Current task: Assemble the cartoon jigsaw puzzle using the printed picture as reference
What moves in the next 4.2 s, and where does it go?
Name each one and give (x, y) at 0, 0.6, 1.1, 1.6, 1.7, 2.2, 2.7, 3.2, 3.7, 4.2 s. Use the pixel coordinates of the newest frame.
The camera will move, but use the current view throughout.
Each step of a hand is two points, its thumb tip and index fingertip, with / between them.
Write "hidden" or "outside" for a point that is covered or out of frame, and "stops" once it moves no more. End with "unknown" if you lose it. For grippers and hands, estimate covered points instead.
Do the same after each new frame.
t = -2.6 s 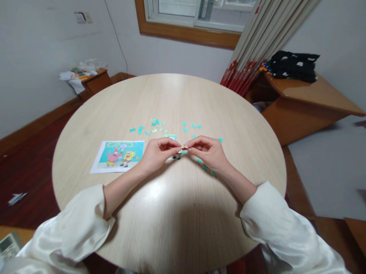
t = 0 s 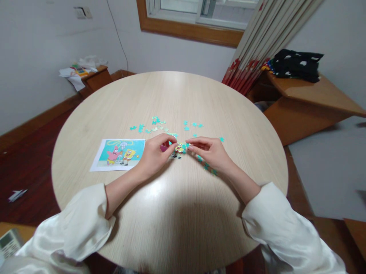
turquoise jigsaw piece: (186, 146) (186, 154) (204, 133) (211, 132) stops
left hand: (174, 144)/(177, 146) (176, 152)/(177, 140) stops
right hand: (185, 148)/(183, 144) (186, 157)/(184, 156) (203, 137)/(202, 135) (212, 132)/(209, 130) (213, 132)/(210, 130) (213, 133)/(210, 131) (223, 135)/(222, 135) (219, 141)/(219, 139) (215, 148)/(215, 146) (209, 149)/(210, 149)

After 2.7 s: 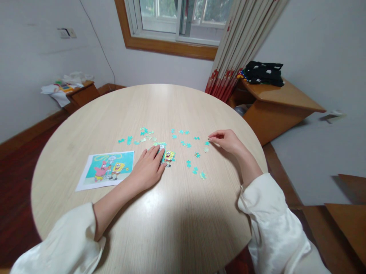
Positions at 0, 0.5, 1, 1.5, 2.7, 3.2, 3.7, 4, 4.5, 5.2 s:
left hand: (165, 162)/(165, 151) (165, 162)/(165, 151) (165, 162)/(165, 150) (165, 162)/(164, 150) (163, 161)/(164, 150) (163, 161)/(164, 150) (163, 162)/(164, 151) (163, 161)/(165, 151) (162, 159)/(168, 152) (160, 164)/(172, 157)
right hand: (208, 140)/(208, 139) (205, 146)/(205, 144) (202, 152)/(202, 151) (196, 155)/(198, 154) (197, 156)/(195, 154) (196, 152)/(196, 154) (196, 157)/(193, 155) (196, 157)/(195, 155) (193, 157)/(194, 153) (195, 156)/(189, 153)

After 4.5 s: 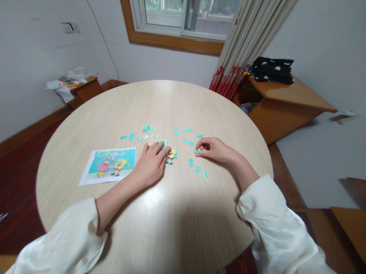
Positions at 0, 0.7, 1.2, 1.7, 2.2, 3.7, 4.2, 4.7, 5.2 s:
turquoise jigsaw piece with orange mark: (197, 151) (196, 152) (194, 152) (178, 156) stops
left hand: (164, 156)/(171, 149) (162, 162)/(174, 155) (164, 163)/(175, 161) (164, 165)/(175, 161) (165, 165)/(175, 161) (168, 164)/(176, 161) stops
right hand: (195, 155)/(197, 151) (197, 154)/(192, 152) (194, 153)/(194, 152) (179, 160)/(180, 156) (179, 159)/(180, 156) (178, 158)/(177, 158) stops

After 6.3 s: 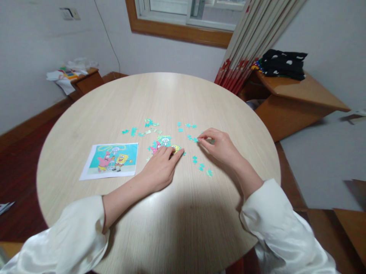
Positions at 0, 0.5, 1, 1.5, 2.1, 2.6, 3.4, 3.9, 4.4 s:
turquoise jigsaw piece: (195, 160) (195, 160) (195, 157) (194, 154) (194, 153) (192, 154) (182, 148) stops
right hand: (199, 139)/(197, 142) (195, 156)/(193, 155) (192, 162)/(191, 156) (195, 155)/(190, 154) (194, 155)/(193, 155) (193, 153)/(193, 155) (182, 143)/(177, 144) stops

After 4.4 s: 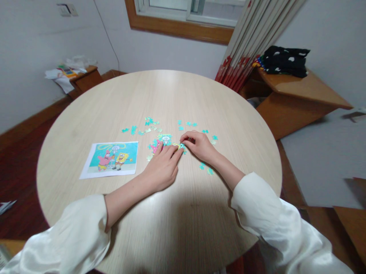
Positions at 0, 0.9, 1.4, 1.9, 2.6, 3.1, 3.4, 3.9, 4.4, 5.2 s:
left hand: (175, 163)/(183, 151) (176, 163)/(182, 151) (172, 159)/(183, 148) (161, 149)/(167, 145) (161, 153)/(167, 151) (158, 149)/(164, 149) (168, 160)/(172, 146) (183, 170)/(180, 148) (185, 169)/(182, 148) (183, 169)/(178, 149)
right hand: (183, 142)/(179, 144) (182, 145)/(183, 148) (185, 143)/(187, 146) (202, 135)/(204, 139) (193, 140)/(191, 135) (192, 137)/(187, 137) (190, 138)/(188, 137) (188, 140)/(187, 135) (188, 138)/(189, 139) (193, 142)/(195, 142)

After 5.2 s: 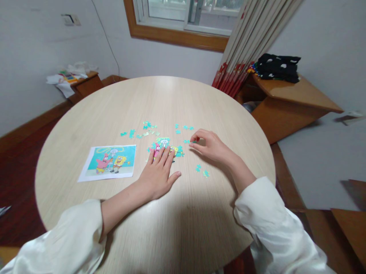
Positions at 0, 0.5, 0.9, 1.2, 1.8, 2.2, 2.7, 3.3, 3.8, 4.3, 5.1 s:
turquoise jigsaw piece: (198, 168) (198, 168) (198, 166) (191, 162) stops
left hand: (179, 171)/(175, 152) (163, 150)/(163, 136) (155, 151)/(160, 153) (168, 167)/(175, 158) (171, 177)/(175, 166) (172, 178)/(174, 165) (171, 178)/(174, 164) (170, 185)/(174, 168) (170, 184)/(174, 168) stops
right hand: (189, 145)/(191, 145) (198, 170)/(195, 169) (199, 169)/(195, 166) (191, 165)/(191, 164) (194, 163)/(192, 162) (194, 162)/(192, 163) (194, 162)/(192, 163) (194, 162)/(192, 163) (195, 157)/(195, 160) (203, 142)/(202, 145) (201, 141)/(199, 144)

